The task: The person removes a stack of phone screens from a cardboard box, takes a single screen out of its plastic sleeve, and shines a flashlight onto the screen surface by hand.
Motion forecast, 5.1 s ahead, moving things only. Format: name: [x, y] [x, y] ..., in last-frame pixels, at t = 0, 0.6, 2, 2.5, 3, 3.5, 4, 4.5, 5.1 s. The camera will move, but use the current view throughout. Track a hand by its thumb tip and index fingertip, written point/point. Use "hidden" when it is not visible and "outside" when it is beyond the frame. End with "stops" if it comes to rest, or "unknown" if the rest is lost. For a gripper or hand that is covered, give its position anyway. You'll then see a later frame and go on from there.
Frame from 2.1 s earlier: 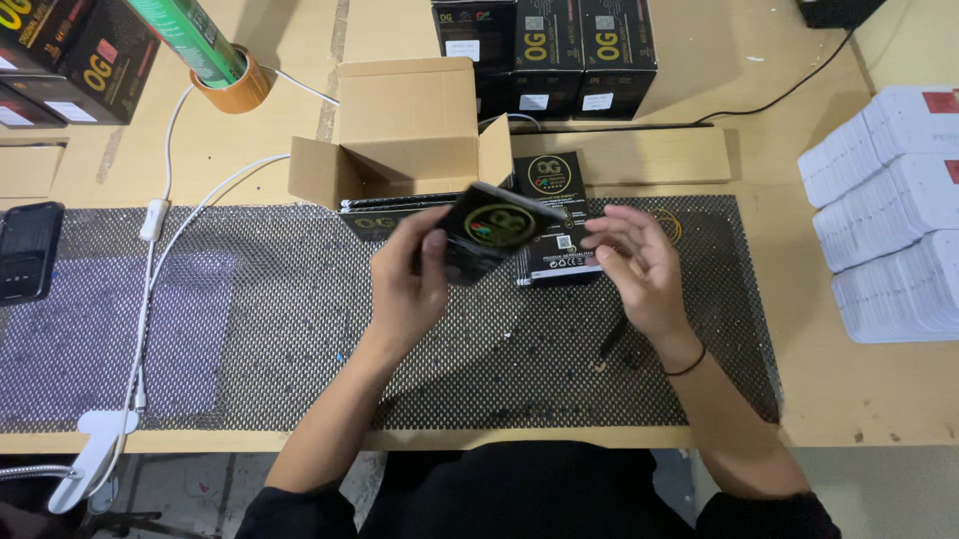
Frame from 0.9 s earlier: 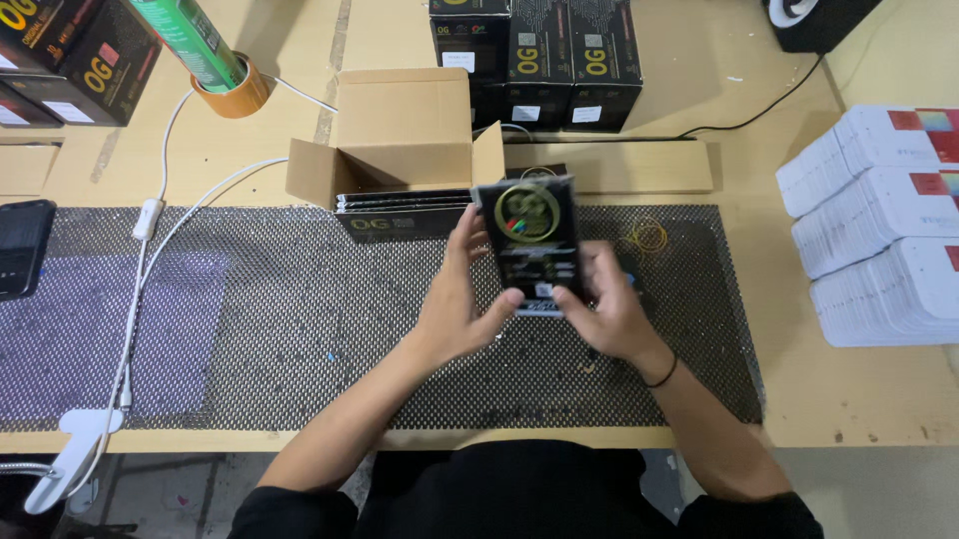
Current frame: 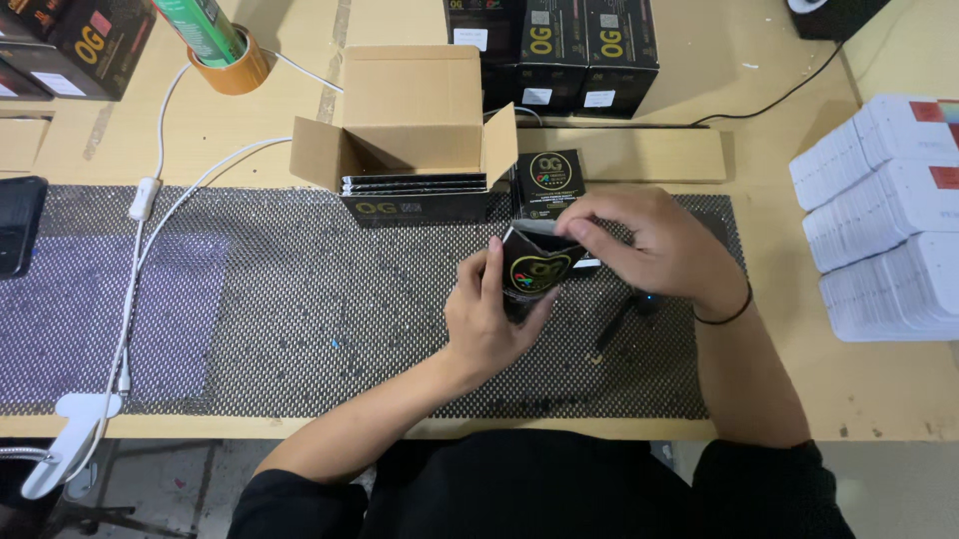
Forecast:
black OG screen sleeve: [532, 271] [548, 275] [519, 312] stops
phone screen with orange flex cable: [545, 231] [567, 216] [568, 255] [574, 256] [537, 210] [511, 189] [515, 188] [524, 196] [522, 194]
clear printed protective film: hidden [567, 216] [568, 255] [574, 256] [541, 244] [591, 269] [593, 274] [590, 279] [588, 281]
left hand: [549, 293]/[492, 237] [570, 316]/[497, 242] [563, 293]/[563, 263] [569, 315]/[570, 260] [541, 276]/[528, 236] [524, 268]/[497, 202] [521, 274]/[489, 196] [521, 282]/[498, 207] [519, 281]/[496, 208]
right hand: [581, 225]/[556, 230] [580, 188]/[576, 195] [632, 211]/[629, 175] [633, 205]/[626, 187] [574, 281]/[573, 281] [687, 259]/[689, 257] [690, 254]/[695, 258] [688, 266]/[691, 268] [679, 269]/[682, 272]

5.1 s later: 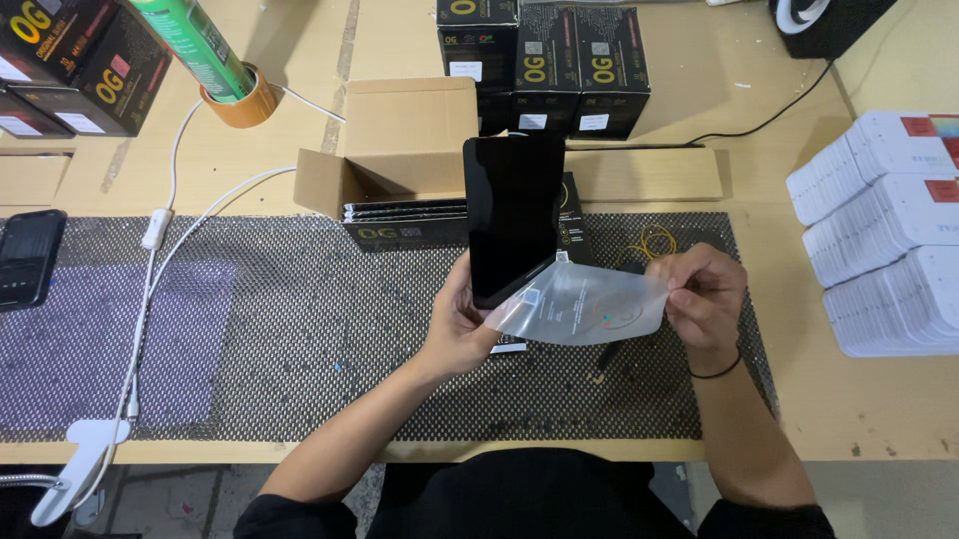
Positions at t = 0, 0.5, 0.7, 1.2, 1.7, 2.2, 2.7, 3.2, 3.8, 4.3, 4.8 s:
phone screen with orange flex cable: [514, 220] [509, 218] [508, 218] [503, 213] [518, 213] [518, 213] [521, 218] [550, 235] [519, 214] [538, 225] [547, 231]
clear printed protective film: [581, 304] [578, 304] [576, 303] [538, 290] [469, 306] [444, 317] [454, 302] [557, 241] [520, 214] [538, 225] [547, 231]
left hand: [514, 305]/[489, 234] [514, 301]/[489, 231] [513, 300]/[490, 233] [513, 294]/[489, 232] [481, 309]/[465, 270] [455, 283]/[460, 235] [497, 305]/[506, 252] [511, 300]/[517, 255] [486, 282]/[490, 232] [493, 287]/[500, 237] [496, 295]/[509, 246]
right hand: [670, 291]/[673, 293] [665, 287]/[668, 292] [664, 289]/[665, 292] [597, 307]/[604, 299] [440, 389]/[447, 378] [389, 393]/[389, 385] [406, 381]/[408, 366] [613, 170]/[617, 181] [578, 308]/[525, 284] [605, 238]/[548, 208] [624, 176]/[613, 101]

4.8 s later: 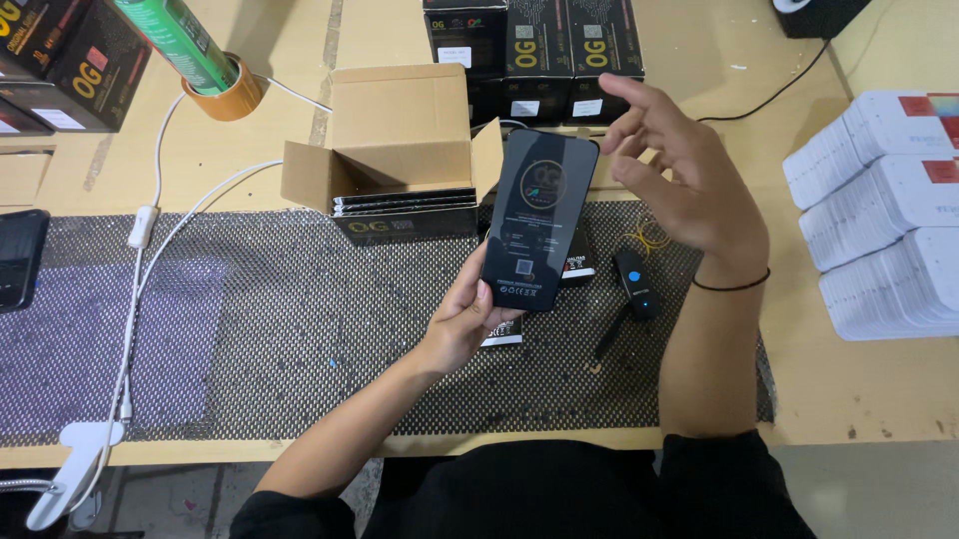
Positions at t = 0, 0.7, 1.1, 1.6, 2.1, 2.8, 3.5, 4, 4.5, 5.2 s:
phone screen with orange flex cable: [538, 220] [535, 215] [507, 218] [495, 202] [541, 154] [586, 106] [607, 123] [589, 124] [708, 92] [678, 82]
left hand: [487, 287]/[499, 236] [549, 306]/[518, 246] [472, 266]/[479, 232] [485, 255]/[481, 213] [528, 276]/[535, 267] [571, 259]/[582, 259] [543, 280]/[571, 299] [572, 279]/[565, 258] [576, 307]/[593, 266] [614, 410]/[629, 370]
right hand: [614, 162]/[602, 83] [557, 174]/[549, 130] [552, 179]/[549, 127] [513, 224]/[502, 214] [554, 171]/[538, 151] [582, 129]/[588, 78] [596, 168]/[607, 125] [579, 174]/[591, 125] [692, 128]/[726, 71] [669, 105]/[684, 57]

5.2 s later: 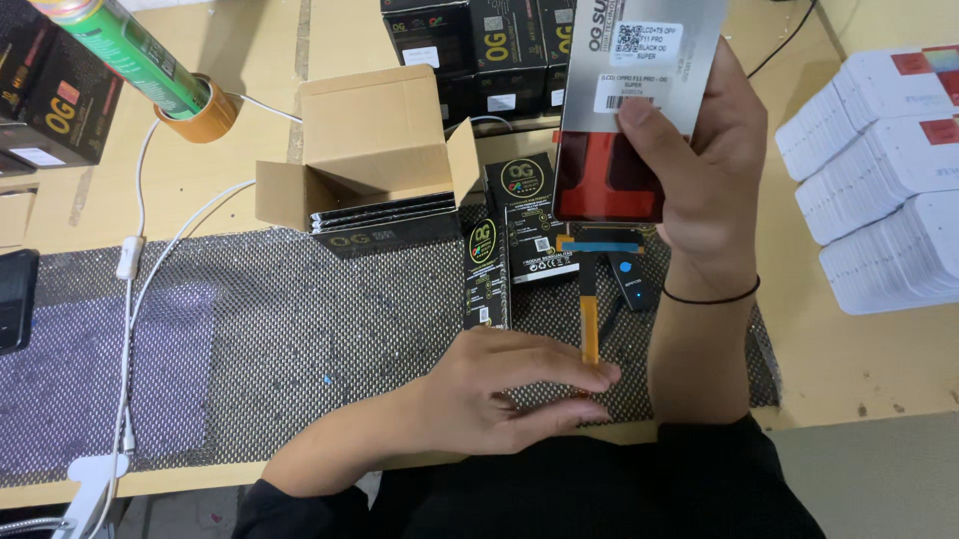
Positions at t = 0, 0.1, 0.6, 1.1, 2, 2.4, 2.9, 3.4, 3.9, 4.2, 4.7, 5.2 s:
phone screen with orange flex cable: [634, 75] [624, 81] [595, 97] [584, 105] [451, 268] [455, 264] [487, 181] [417, 159] [433, 154] [416, 155] [436, 163] [433, 154]
black handheld scanner with blue button: [629, 277] [629, 277] [629, 277] [629, 277] [629, 277] [629, 277] [629, 277] [629, 277] [626, 270] [635, 235] [673, 185] [736, 252]
left hand: [596, 426]/[607, 383] [592, 432]/[607, 392] [586, 446]/[591, 400] [599, 416]/[577, 356] [467, 337]/[446, 298] [473, 357]/[453, 303] [404, 264]/[345, 165] [415, 205]/[429, 186] [421, 193]/[431, 163] [403, 188]/[414, 155] [425, 202]/[431, 163] [415, 193]/[433, 184]
right hand: [630, 98]/[644, 44] [621, 100]/[634, 46] [594, 113]/[608, 56] [599, 118]/[595, 70] [469, 283]/[502, 296] [504, 270]/[499, 251] [529, 225]/[544, 233] [554, 224]/[545, 203] [614, 287]/[632, 261] [637, 242]/[637, 215] [752, 194]/[724, 145] [671, 280]/[756, 238]

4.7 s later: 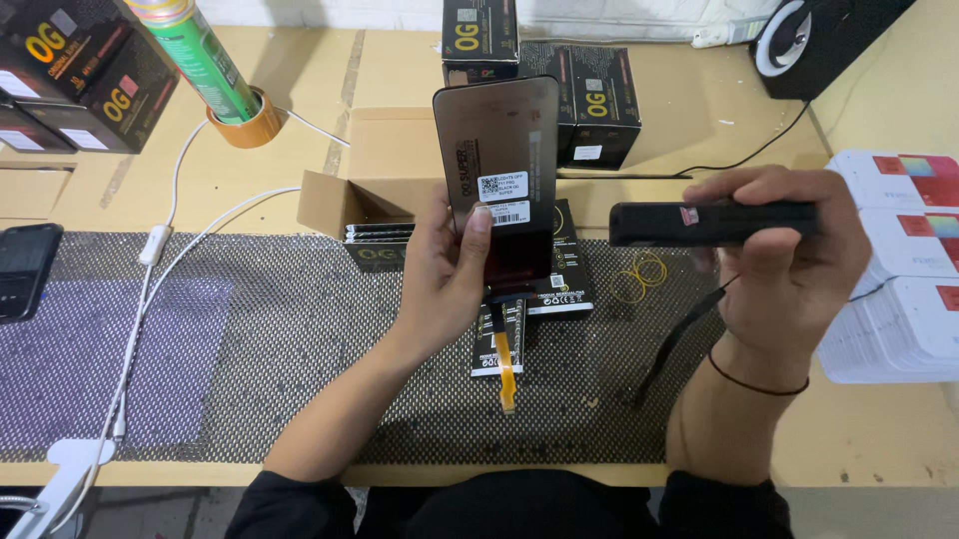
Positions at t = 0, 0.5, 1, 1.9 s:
black handheld scanner with blue button: [715, 223] [760, 286] [678, 372] [675, 371]
left hand: [489, 217]/[496, 185] [478, 209]/[492, 204] [465, 200]/[481, 165] [463, 199]/[479, 163]
right hand: [782, 235]/[753, 200] [700, 307]/[776, 278] [630, 372]/[667, 368] [627, 367]/[659, 365]

